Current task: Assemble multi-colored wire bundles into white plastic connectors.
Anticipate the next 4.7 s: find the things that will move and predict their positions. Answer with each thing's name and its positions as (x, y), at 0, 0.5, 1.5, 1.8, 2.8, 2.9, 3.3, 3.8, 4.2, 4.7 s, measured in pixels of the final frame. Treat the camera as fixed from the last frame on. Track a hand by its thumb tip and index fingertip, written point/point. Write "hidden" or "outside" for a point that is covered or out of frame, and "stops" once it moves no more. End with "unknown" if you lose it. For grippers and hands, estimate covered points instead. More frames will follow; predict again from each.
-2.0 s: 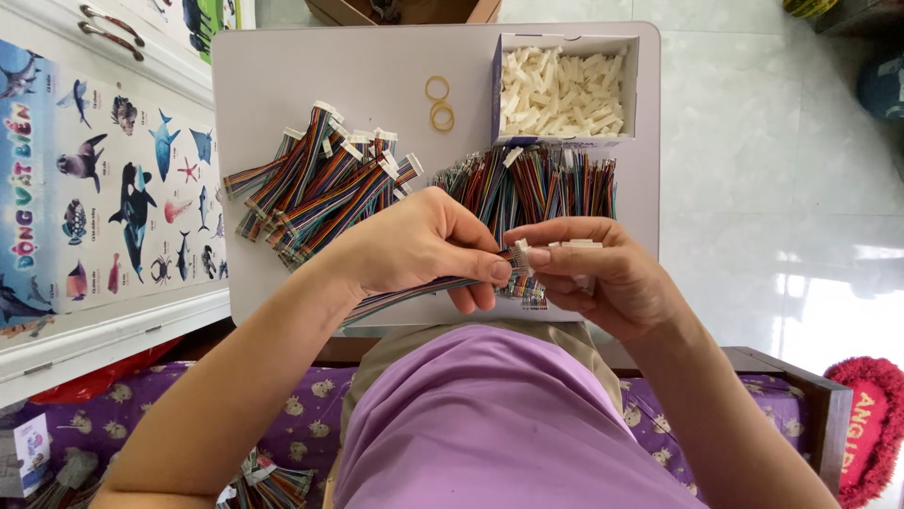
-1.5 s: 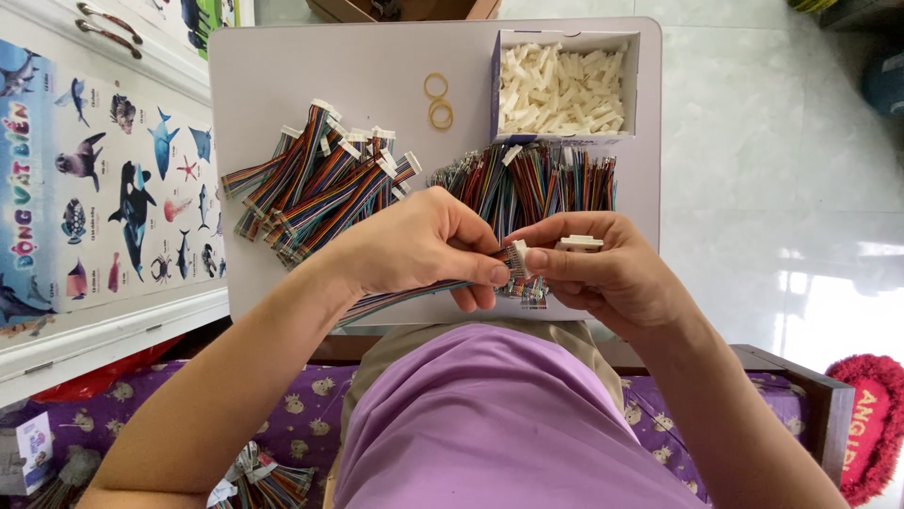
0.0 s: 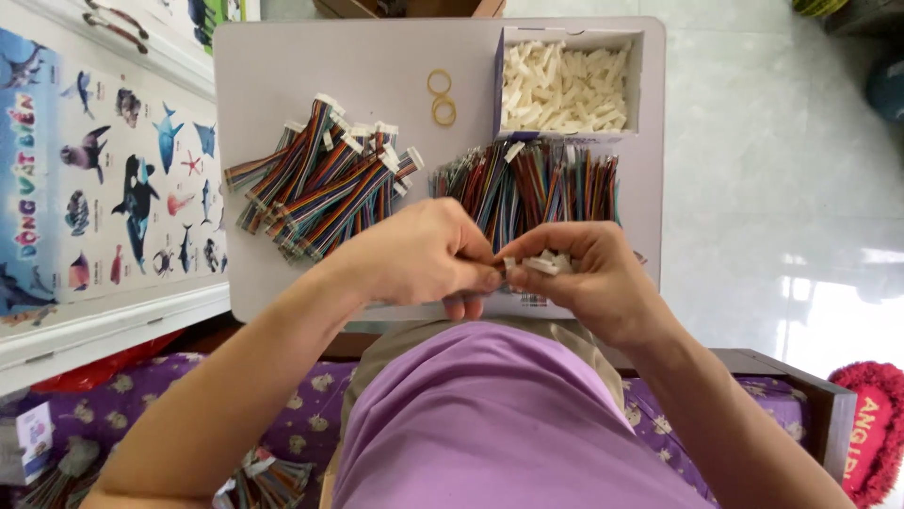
rainbow ribbon cable: (431, 283) (461, 250) hidden hidden hidden hidden hidden hidden hidden hidden
rainbow ribbon cable: hidden hidden hidden (550, 228) (480, 227) (479, 239) (485, 295) (484, 298) (459, 276) (468, 301)
white plastic connector: (508, 267) (512, 237) hidden hidden hidden hidden hidden hidden hidden hidden
handful of white connectors: (549, 263) (548, 241) (639, 229) (588, 298) (554, 304) (562, 290) (604, 221) (596, 221) (571, 249) (573, 269)
left hand: (495, 281)/(491, 295) (497, 259)/(482, 267) (533, 287)/(527, 268) (548, 279)/(539, 264) (464, 151)/(490, 153) (478, 168)/(501, 164) (528, 239)/(540, 243) (519, 236)/(538, 244) (497, 225)/(513, 233) (522, 260)/(534, 270)
right hand: (508, 277)/(503, 265) (521, 245)/(514, 232) (650, 159)/(615, 193) (563, 255)/(556, 290) (510, 310)/(501, 320) (521, 320)/(507, 323) (559, 207)/(529, 220) (546, 207)/(523, 213) (570, 209)/(518, 193) (563, 221)/(525, 219)

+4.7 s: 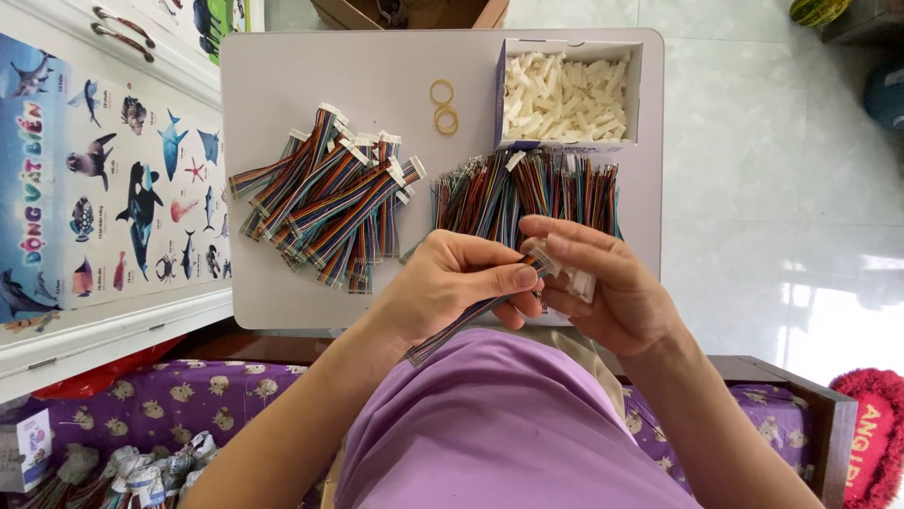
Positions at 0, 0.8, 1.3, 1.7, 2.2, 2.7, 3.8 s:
rainbow ribbon cable: (473, 311) (449, 304) (444, 304) (441, 304) (437, 307) (442, 287) (463, 265)
white plastic connector: (541, 252) (531, 270) (529, 269) (526, 275) (518, 269) (513, 264) (508, 247)
handful of white connectors: (576, 280) (580, 298) (586, 303) (575, 273) (567, 273) (560, 269) (552, 260)
left hand: (527, 270)/(538, 280) (514, 284)/(510, 302) (514, 287)/(506, 302) (507, 288)/(503, 303) (504, 285)/(500, 297) (509, 283)/(507, 294) (497, 275)/(478, 284)
right hand: (566, 232)/(529, 230) (551, 269)/(535, 264) (545, 269)/(528, 267) (542, 277)/(530, 271) (526, 272)/(518, 271) (522, 273)/(515, 274) (518, 256)/(512, 250)

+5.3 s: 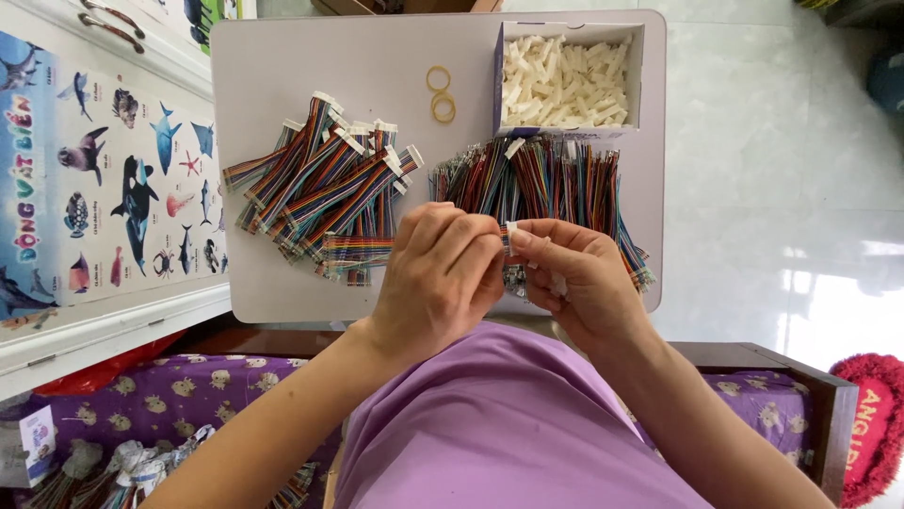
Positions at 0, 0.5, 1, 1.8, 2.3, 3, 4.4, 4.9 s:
rainbow ribbon cable: (410, 249) (452, 256) (458, 258) hidden hidden hidden hidden hidden
rainbow ribbon cable: hidden hidden hidden hidden hidden (551, 221) (492, 217) (508, 299)
handful of white connectors: (557, 280) (556, 250) (551, 254) (643, 260) (621, 278) hidden hidden hidden
left hand: (501, 256)/(497, 244) (498, 264)/(483, 261) (497, 267)/(492, 273) (493, 299)/(476, 297) (509, 297)/(491, 296) (530, 244)/(521, 247) (472, 147)/(491, 150) (548, 245)/(562, 247)
right hand: (527, 233)/(517, 232) (523, 243)/(518, 235) (515, 249)/(507, 244) (641, 203)/(613, 218) (620, 230)/(598, 251) (578, 249)/(560, 262) (540, 292)/(527, 308) (577, 208)/(543, 222)

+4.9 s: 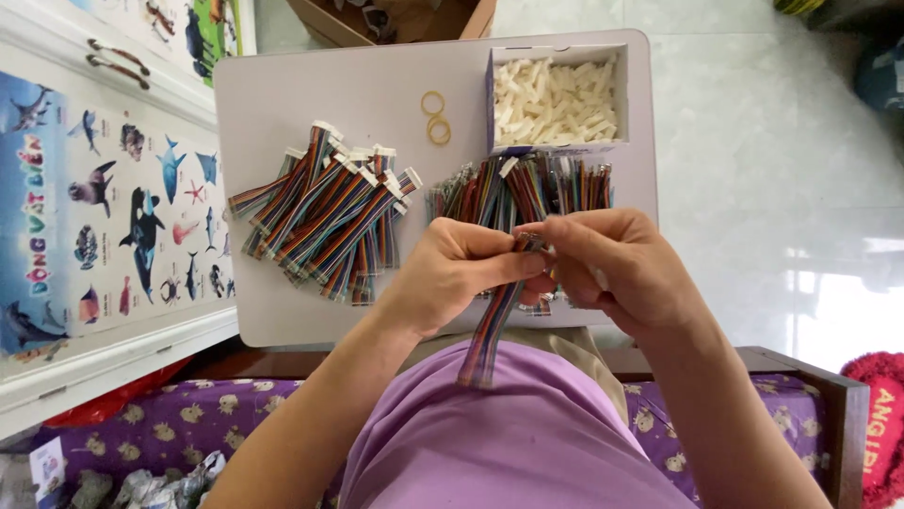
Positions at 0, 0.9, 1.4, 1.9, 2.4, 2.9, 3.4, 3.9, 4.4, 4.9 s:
rainbow ribbon cable: (497, 311) (473, 311) (451, 308) (459, 318) (445, 315) (437, 318) (431, 315) (432, 315) (422, 316) (425, 310)
white plastic connector: hidden hidden hidden (528, 258) (530, 269) (502, 275) (518, 283) (517, 281) (507, 273) (513, 264)
handful of white connectors: hidden hidden (559, 265) (555, 286) (556, 298) (554, 305) (567, 305) (576, 301) (558, 265) (563, 258)
left hand: (532, 257)/(547, 258) (522, 241)/(534, 258) (496, 262)/(508, 270) (506, 278)/(516, 291) (507, 278)/(513, 292) (499, 291)/(504, 303) (498, 295)/(498, 308) (502, 295)/(498, 311) (500, 290)/(497, 300) (502, 278)/(503, 291)
right hand: (559, 220)/(528, 235) (536, 219)/(521, 226) (553, 234)/(532, 224) (541, 243)/(493, 239) (537, 268)/(520, 257) (521, 275)/(501, 271) (531, 283)/(514, 273) (532, 278)/(515, 273) (515, 275)/(505, 270) (526, 262)/(515, 260)

